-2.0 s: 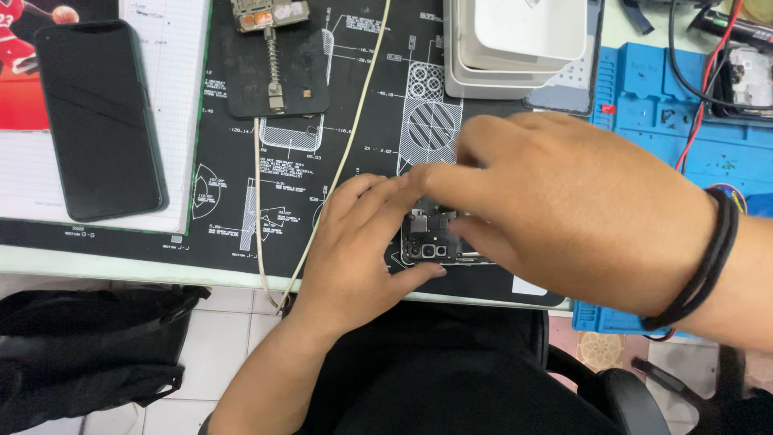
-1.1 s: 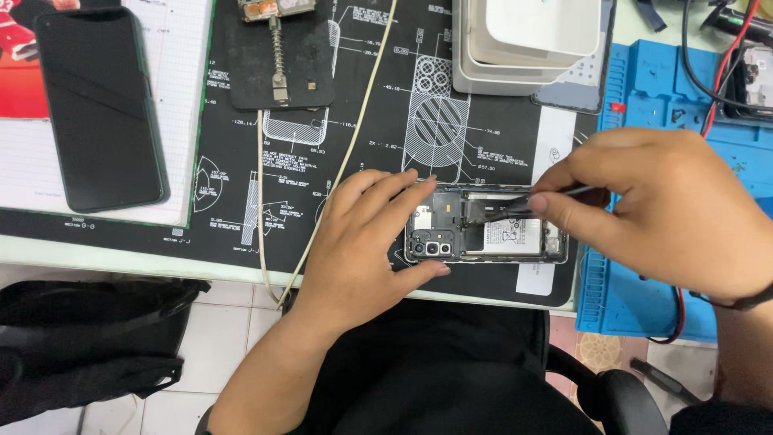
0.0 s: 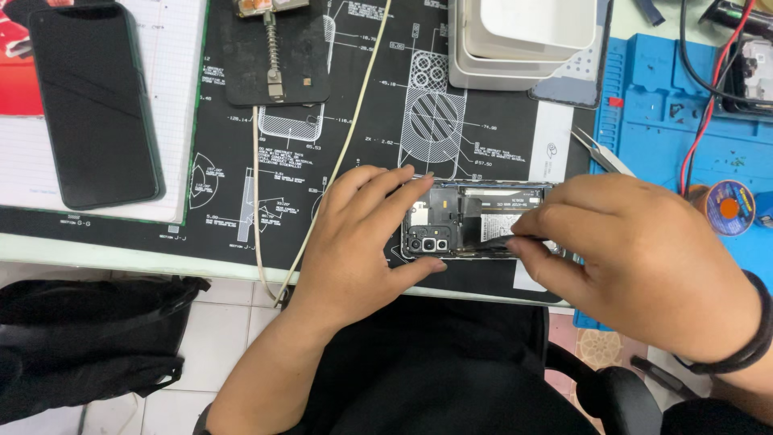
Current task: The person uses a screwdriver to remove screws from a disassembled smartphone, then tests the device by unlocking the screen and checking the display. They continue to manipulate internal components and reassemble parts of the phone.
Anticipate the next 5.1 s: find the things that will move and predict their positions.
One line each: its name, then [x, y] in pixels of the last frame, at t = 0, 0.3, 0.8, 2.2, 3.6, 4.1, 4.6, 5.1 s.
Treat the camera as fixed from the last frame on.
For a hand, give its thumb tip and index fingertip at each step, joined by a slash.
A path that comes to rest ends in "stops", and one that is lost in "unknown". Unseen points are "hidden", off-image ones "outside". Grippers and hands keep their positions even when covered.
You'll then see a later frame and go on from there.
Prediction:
disassembled smartphone: [481, 220] [479, 216] [462, 217] [491, 222] [454, 243] [488, 227] [481, 226] [439, 241]
precision screwdriver: [500, 242] hidden hidden [498, 211] hidden [491, 193] [482, 194] [462, 198]
left hand: [439, 269]/[427, 179] [438, 267]/[424, 176] [442, 265]/[428, 175] [450, 269]/[435, 178] [446, 269]/[431, 176] [448, 276]/[422, 167] [448, 274]/[419, 156] [448, 270]/[418, 157]
right hand: [522, 255]/[532, 237] [492, 266]/[520, 251] [513, 253]/[526, 226] [510, 219]/[522, 197] [489, 239]/[432, 216] [484, 207]/[495, 185] [477, 207]/[486, 185] [480, 222]/[431, 192]

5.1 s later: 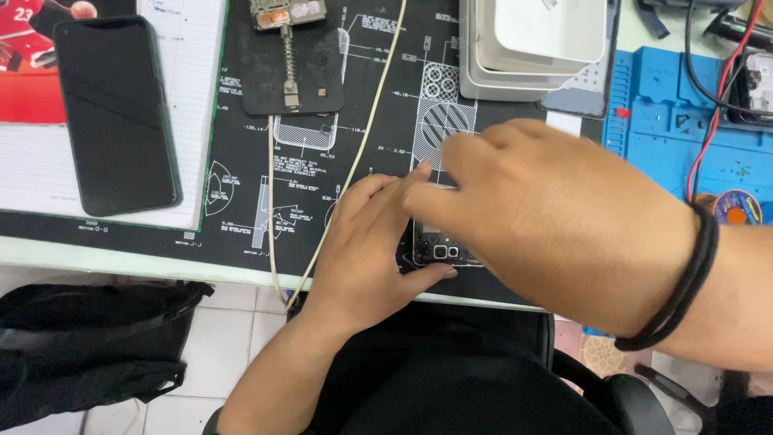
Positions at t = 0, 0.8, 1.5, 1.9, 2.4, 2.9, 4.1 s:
disassembled smartphone: [444, 247] [452, 237] [497, 227] [497, 227] [472, 234] [488, 232] [497, 232]
precision screwdriver: [469, 205] [439, 211] [497, 168] [495, 166] hidden hidden [472, 170]
right hand: [487, 228]/[440, 198] [474, 228]/[469, 204] [499, 175]/[505, 149] [491, 168]/[503, 153] [479, 196]/[447, 179] [467, 181]/[401, 151] [481, 191]/[467, 161]

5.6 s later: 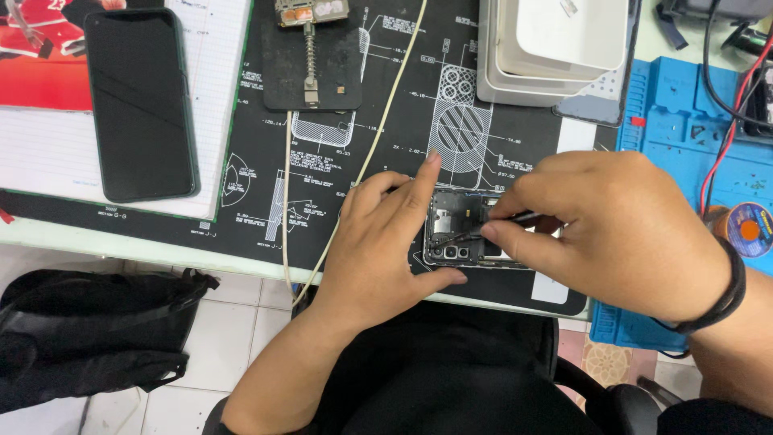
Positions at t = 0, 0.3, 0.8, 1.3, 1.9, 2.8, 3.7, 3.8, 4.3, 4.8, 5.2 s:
disassembled smartphone: [481, 232] [474, 229] [469, 213] [454, 199] [460, 223] [503, 224] [505, 227] [505, 228] [501, 228] [507, 228] [513, 224]
precision screwdriver: [489, 230] [484, 233] hidden hidden hidden [522, 190] [517, 251] [522, 247] [498, 221] [504, 157] [495, 179]
left hand: [462, 283]/[435, 151] [466, 317]/[446, 159] [458, 270]/[438, 159] [465, 267]/[441, 155] [461, 273]/[439, 155] [454, 270]/[438, 158] [457, 271]/[439, 159] [457, 272]/[438, 158] [457, 271]/[435, 155] [456, 272]/[436, 155] [453, 267]/[432, 146]
right hand: [491, 238]/[503, 217] [492, 245]/[499, 222] [475, 272]/[500, 265] [483, 269]/[491, 233] [491, 259]/[476, 239] [564, 190]/[553, 177] [545, 257]/[574, 249] [545, 254]/[571, 245] [527, 215]/[546, 208] [533, 153]/[533, 137] [521, 154]/[524, 142]

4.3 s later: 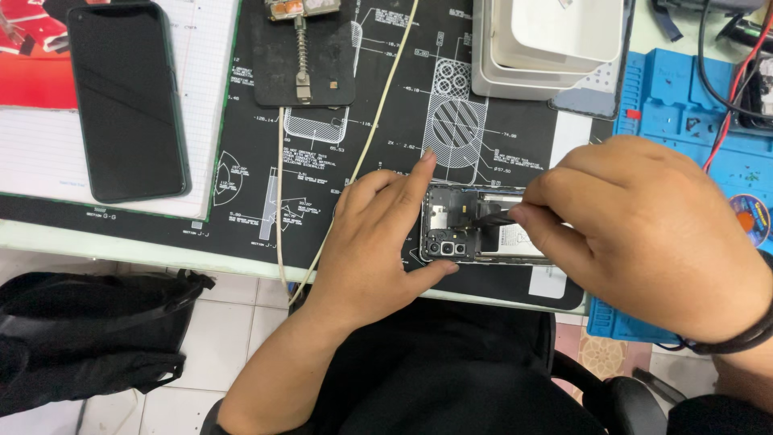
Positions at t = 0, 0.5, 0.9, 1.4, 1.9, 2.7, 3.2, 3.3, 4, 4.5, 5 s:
precision screwdriver: [495, 220] [501, 154] [492, 175] [502, 182] [502, 182] [520, 248] [503, 256] [501, 256] [501, 261] [480, 262] [491, 274]
left hand: [453, 270]/[429, 152] [453, 271]/[431, 152] [450, 265]/[426, 144] [449, 268]/[412, 157] [452, 283]/[424, 169] [447, 282]/[428, 166] [441, 279]/[429, 165] [440, 278]/[429, 165] [439, 276]/[431, 165] [439, 272]/[426, 163] [447, 268]/[434, 177]
right hand: [524, 213]/[544, 206] [529, 149]/[530, 133] [518, 150]/[521, 137] [710, 228]/[717, 215] [613, 185]/[623, 163] [545, 278]/[539, 251] [524, 279]/[517, 251] [523, 280]/[521, 253] [523, 281]/[524, 259] [520, 289]/[527, 289] [498, 283]/[506, 268]

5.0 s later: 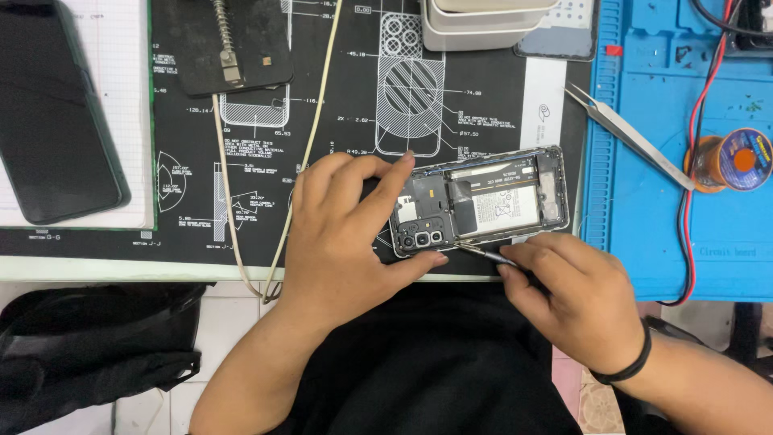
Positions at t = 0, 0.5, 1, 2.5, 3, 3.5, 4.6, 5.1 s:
disassembled smartphone: [478, 202] [479, 200] [476, 197] [461, 200] [418, 221] [419, 215] [458, 208] [471, 204]
precision screwdriver: [498, 257] [487, 253] [482, 253] [483, 209] hidden hidden [493, 189] [562, 214]
left hand: [440, 264]/[409, 163] [448, 249]/[418, 170] [440, 248]/[400, 158] [438, 250]/[391, 164] [435, 250]/[388, 165] [437, 249]/[392, 162] [441, 254]/[370, 159] [435, 265]/[350, 151]
right hand: [505, 270]/[513, 253] [498, 264]/[506, 254] [495, 263]/[502, 252] [509, 227]/[525, 214] [483, 231]/[462, 193] [509, 230]/[449, 196] [512, 207]/[527, 182] [561, 235]/[576, 204]

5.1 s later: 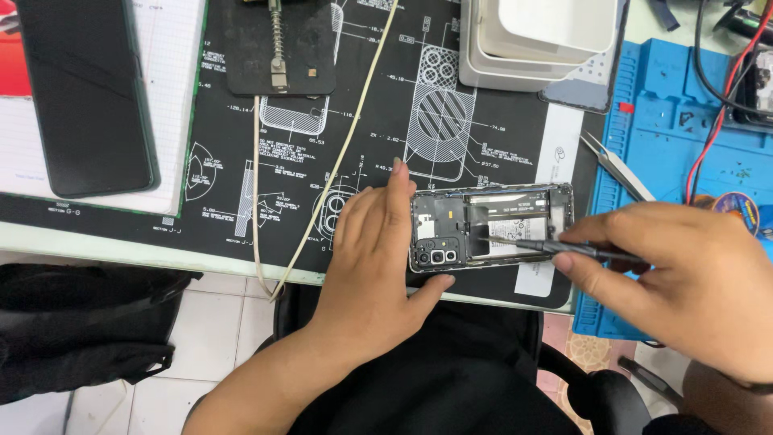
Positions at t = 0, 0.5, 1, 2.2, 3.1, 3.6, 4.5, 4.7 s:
disassembled smartphone: [490, 228] [485, 223] [479, 228] [473, 230] [489, 223] [492, 221] [490, 220] [487, 217]
precision screwdriver: [558, 248] [499, 239] [510, 243] [507, 218] [527, 272] [509, 285] [522, 285] [546, 192]
left hand: [446, 280]/[395, 167] [443, 272]/[387, 163] [442, 276]/[386, 168] [438, 275]/[378, 166] [449, 268]/[401, 167] [453, 266]/[409, 166] [454, 266]/[426, 186] [454, 264]/[427, 185]
right hand: [560, 264]/[572, 240] [509, 256]/[518, 236] [518, 262]/[529, 237] [519, 235]/[529, 208] [537, 290]/[543, 271] [512, 310]/[526, 285] [517, 300]/[530, 280] [552, 213]/[570, 198]

